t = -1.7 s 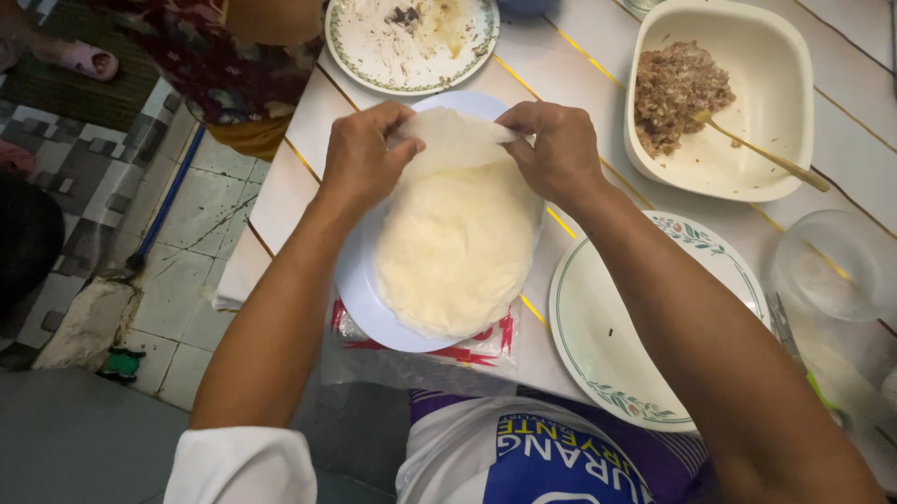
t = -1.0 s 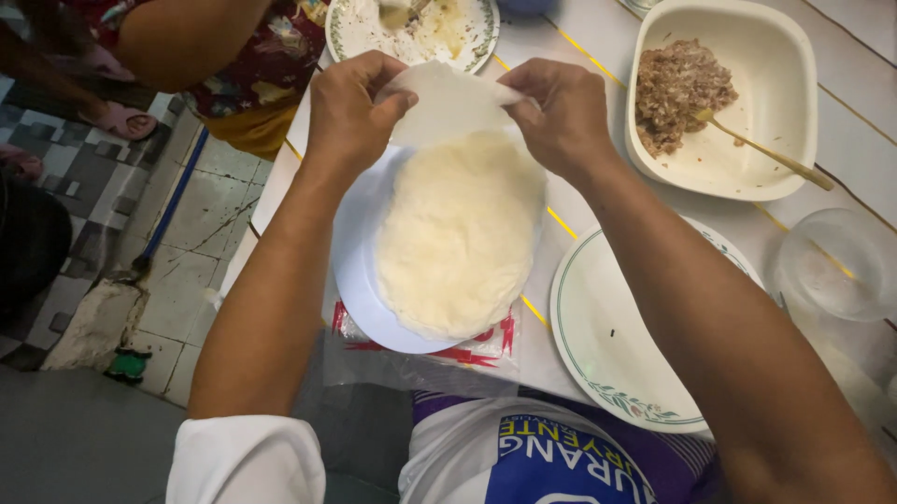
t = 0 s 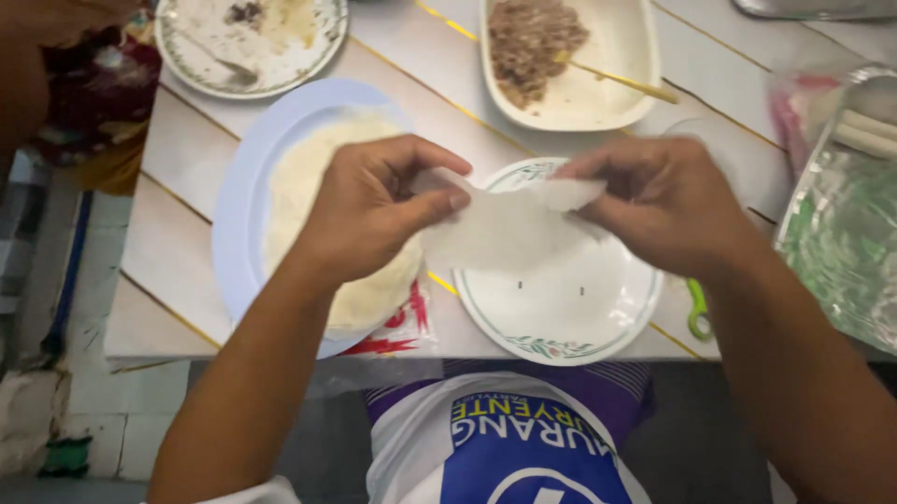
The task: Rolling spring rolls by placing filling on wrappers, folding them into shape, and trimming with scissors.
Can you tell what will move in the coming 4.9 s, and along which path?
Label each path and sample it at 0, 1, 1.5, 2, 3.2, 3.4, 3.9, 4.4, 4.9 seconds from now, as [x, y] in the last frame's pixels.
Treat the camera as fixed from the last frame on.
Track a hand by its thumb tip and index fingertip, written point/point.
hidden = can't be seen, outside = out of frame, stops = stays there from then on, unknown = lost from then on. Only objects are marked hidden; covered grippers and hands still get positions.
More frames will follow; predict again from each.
thin round spring roll wrapper: [507, 224] [554, 243] [564, 231] [568, 230] [591, 253] [607, 234] [583, 238] [560, 254] [563, 256]
left hand: [467, 198]/[466, 176] [526, 195]/[529, 194] [535, 189]/[536, 188] [543, 189]/[542, 186] [578, 219]/[573, 216] [592, 194]/[585, 193] [548, 244]/[537, 243] [527, 270]/[493, 233] [518, 277]/[510, 251]
right hand: [564, 204]/[556, 186] [611, 233]/[609, 228] [619, 216]/[615, 211] [624, 216]/[623, 212] [655, 207]/[645, 200] [651, 240]/[602, 242] [634, 229]/[640, 199] [622, 218]/[613, 196] [611, 262]/[617, 205]

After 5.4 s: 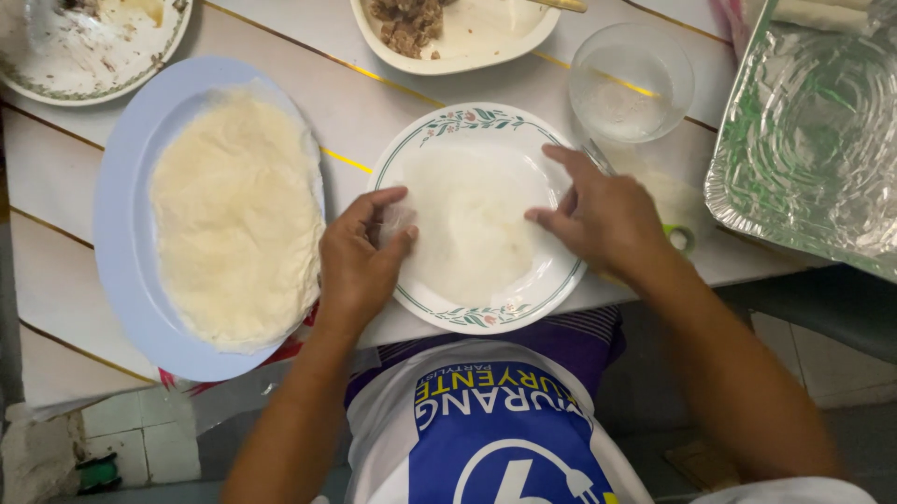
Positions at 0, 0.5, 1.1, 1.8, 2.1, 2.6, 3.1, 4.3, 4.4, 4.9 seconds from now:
thin round spring roll wrapper: [474, 221] [457, 240] [473, 207] [478, 207] [475, 209] [471, 210] [470, 211] [479, 214] stops
left hand: [409, 231]/[402, 187] [410, 231]/[422, 159] [417, 174]/[436, 131] [422, 169]/[440, 133] [422, 174]/[440, 136] [424, 169]/[440, 136] [428, 170]/[439, 137] [428, 176]/[441, 142] stops
right hand: [538, 214]/[548, 148] [476, 205]/[455, 129] [512, 192]/[512, 183] [517, 183]/[541, 189] [519, 190]/[550, 196] [501, 239]/[508, 213] [489, 276]/[492, 250] [540, 213]/[541, 193] [523, 219]/[527, 198] [524, 225]/[531, 195]

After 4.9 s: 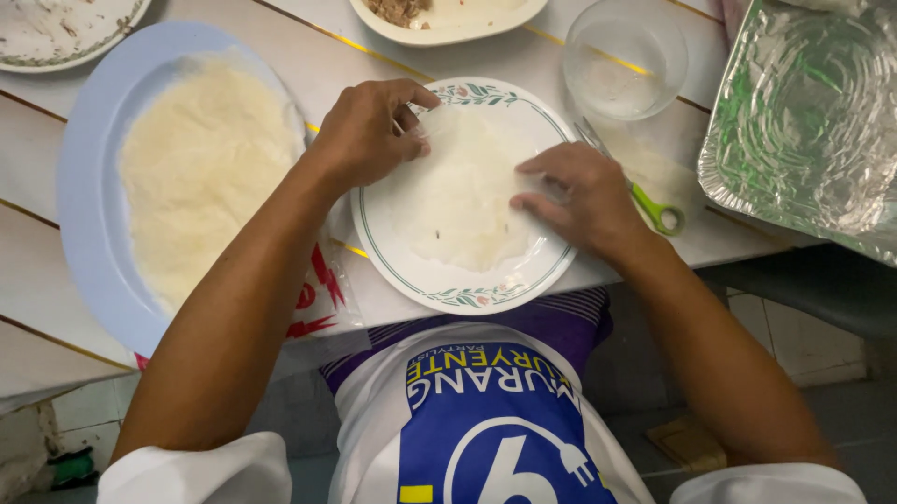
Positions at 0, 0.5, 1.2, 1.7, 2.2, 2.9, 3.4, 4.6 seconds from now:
left hand: [422, 149]/[433, 110] [430, 157]/[441, 129] [419, 152]/[436, 110] [422, 151]/[429, 113] [424, 151]/[431, 116] [450, 152]/[444, 148] [445, 146]/[440, 144] [441, 141]/[443, 135]
right hand: [514, 200]/[521, 169] [481, 159]/[482, 82] [507, 144]/[500, 112] [507, 148]/[500, 119] [508, 163]/[503, 109] [500, 187]/[501, 121] [519, 201]/[516, 180] [520, 190]/[522, 143]

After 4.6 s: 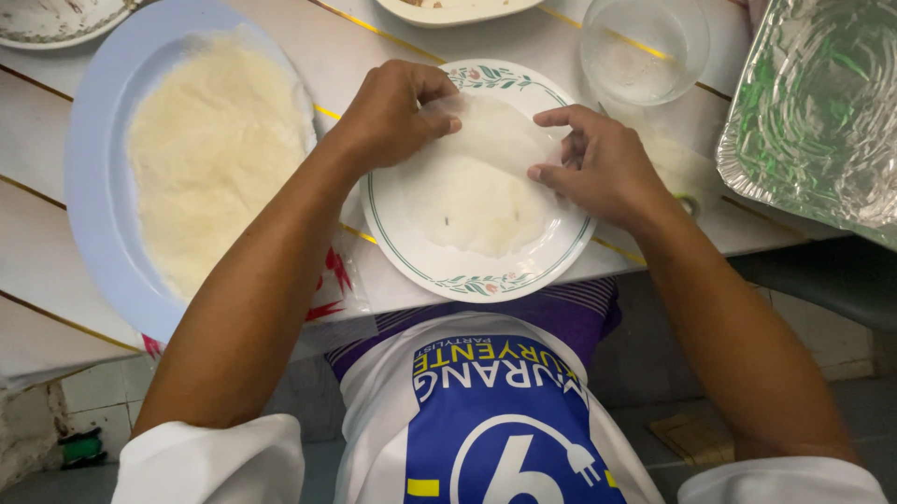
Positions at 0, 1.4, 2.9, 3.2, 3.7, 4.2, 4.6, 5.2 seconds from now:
left hand: [452, 122]/[455, 117] [455, 122]/[453, 103] [443, 125]/[449, 57] [410, 155]/[397, 99] [406, 250]/[409, 236] [449, 264]/[436, 253] [438, 260]/[424, 249] [429, 253]/[418, 244]
right hand: [533, 175]/[535, 126] [500, 208]/[506, 178] [502, 209]/[507, 180] [510, 198]/[515, 172] [541, 158]/[540, 137] [505, 144]/[503, 126] outside outside

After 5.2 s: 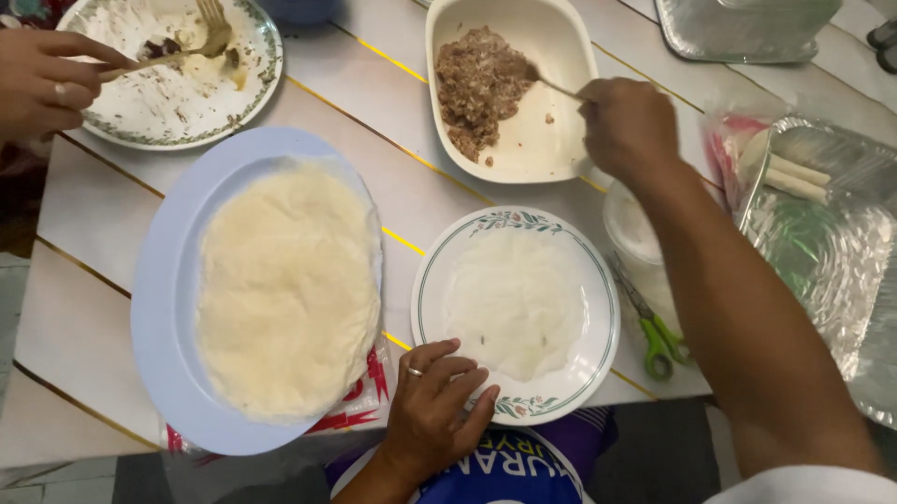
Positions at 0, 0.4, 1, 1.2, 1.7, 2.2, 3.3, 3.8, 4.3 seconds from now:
small gold fork: [563, 90] [554, 117] [554, 145] [541, 146] [540, 158] [531, 143] [548, 166] [572, 155] [577, 281]
left hand: [493, 386]/[485, 377] [493, 386]/[485, 377] [496, 384]/[488, 375] [496, 382]/[488, 374] [499, 384]/[491, 375] [500, 384]/[492, 375] [502, 387]/[494, 378] [499, 385]/[492, 374] [461, 370]/[462, 353]
right hand: [590, 109]/[579, 107] [573, 129]/[562, 125] [593, 158]/[572, 163] [572, 157]/[560, 172] [556, 169]/[547, 166] [563, 157]/[547, 159] [566, 177]/[562, 177] [591, 168]/[585, 170] [625, 293]/[608, 282]

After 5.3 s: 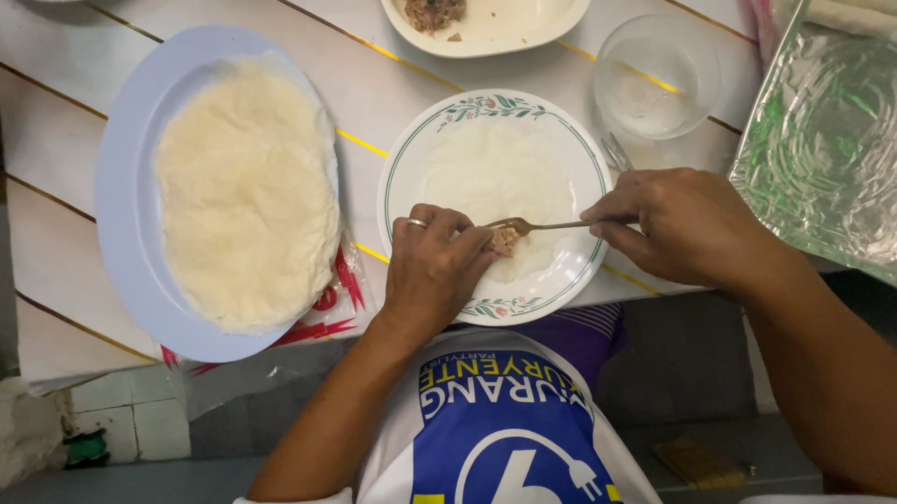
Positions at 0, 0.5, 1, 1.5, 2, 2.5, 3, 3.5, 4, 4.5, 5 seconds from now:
small gold fork: [558, 225] [561, 227] [556, 232] [558, 233] [558, 238] [566, 234] [578, 235] [567, 244] [571, 239] [576, 245] [586, 243]
left hand: [492, 252]/[487, 239] [508, 244]/[514, 235] [510, 243]/[516, 237] [507, 249]/[524, 232] [513, 254]/[525, 238] [512, 233]/[516, 243] [516, 249]/[507, 235] [527, 244]/[530, 232] [527, 238]/[527, 225] [519, 247]/[519, 234] [516, 249]/[513, 231]
right hand: [599, 229]/[586, 219] [599, 236]/[591, 225] [600, 240]/[594, 231] [607, 245]/[601, 232] [605, 249]/[602, 239] [614, 242]/[608, 235] [629, 246]/[625, 235] [615, 260]/[613, 236] [625, 253]/[622, 235] [636, 264]/[626, 245] [651, 252]/[642, 246]

